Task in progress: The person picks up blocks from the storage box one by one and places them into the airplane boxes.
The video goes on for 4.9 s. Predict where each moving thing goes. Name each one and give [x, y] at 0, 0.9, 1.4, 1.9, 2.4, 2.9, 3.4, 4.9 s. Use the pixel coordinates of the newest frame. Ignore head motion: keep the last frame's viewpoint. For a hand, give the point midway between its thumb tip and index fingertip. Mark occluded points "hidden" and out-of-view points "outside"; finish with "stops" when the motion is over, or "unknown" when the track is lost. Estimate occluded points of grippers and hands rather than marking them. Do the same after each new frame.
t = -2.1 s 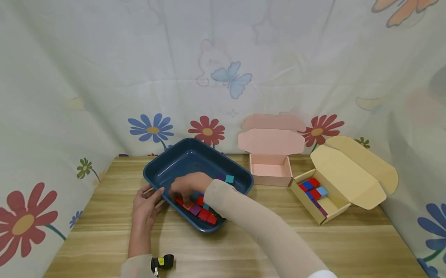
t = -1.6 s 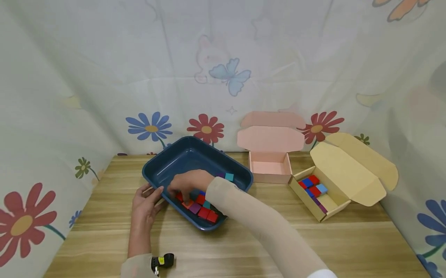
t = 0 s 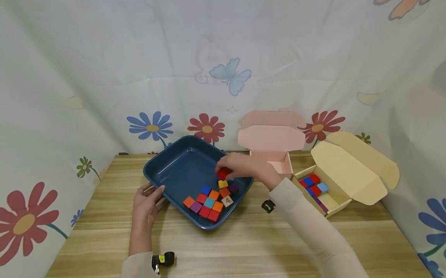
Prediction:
red wooden cube: [223, 174] [271, 173] [299, 178] [323, 191] [323, 196] stops
right hand: [217, 176] [264, 176] [291, 182] [314, 193] [313, 195] [310, 196] [304, 187] [198, 187]

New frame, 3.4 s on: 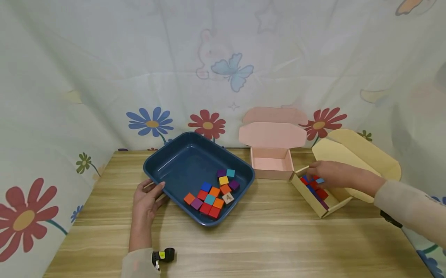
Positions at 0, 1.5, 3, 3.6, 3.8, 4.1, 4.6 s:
orange wooden cube: [190, 198] [190, 198] [190, 199] [190, 190] [192, 186] [204, 181] [225, 179]
right hand: [305, 184] [199, 184] [185, 203] [185, 195] [188, 190] [198, 186] [219, 182]

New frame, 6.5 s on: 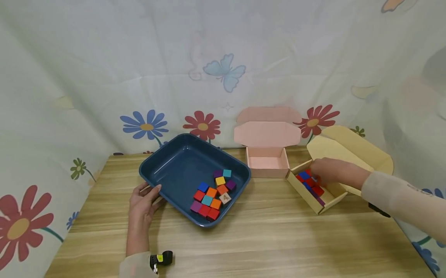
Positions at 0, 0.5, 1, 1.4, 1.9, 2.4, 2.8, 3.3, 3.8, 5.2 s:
orange wooden cube: [316, 178] hidden hidden hidden hidden hidden [326, 186] stops
blue wooden cube: [203, 187] [203, 187] [203, 187] [203, 187] [203, 187] [203, 187] [203, 187] [203, 187] [202, 187] [206, 177]
right hand: [312, 181] [311, 184] [306, 180] [285, 167] [259, 168] [223, 177] [196, 185] [195, 190] [198, 190] [202, 178]

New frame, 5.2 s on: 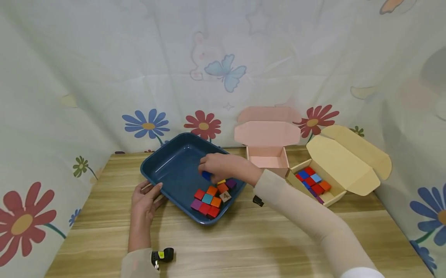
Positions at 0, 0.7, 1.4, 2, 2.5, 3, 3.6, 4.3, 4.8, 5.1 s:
blue wooden cube: [207, 175] [228, 174] [267, 166] [299, 173] [322, 187] [325, 193] stops
right hand: [202, 177] [223, 173] [262, 167] [292, 173] [315, 189] [316, 194] [313, 192] [281, 166] [264, 164] [245, 168]

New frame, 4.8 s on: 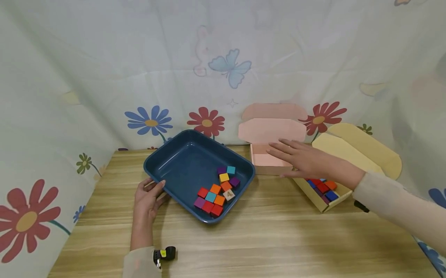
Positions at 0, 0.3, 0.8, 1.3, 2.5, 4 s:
red wooden cube: [203, 192] [203, 192] [203, 192] [203, 192] [201, 193] [235, 175]
right hand: [269, 163] [250, 167] [214, 174] [199, 194] [201, 197] [229, 177]

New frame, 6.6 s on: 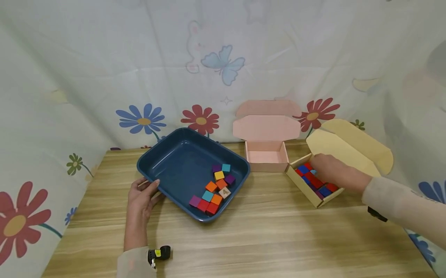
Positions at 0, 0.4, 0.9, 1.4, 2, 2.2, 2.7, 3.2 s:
right hand: [306, 170] [264, 151] [219, 156] [196, 167] [209, 172] [210, 172] stops

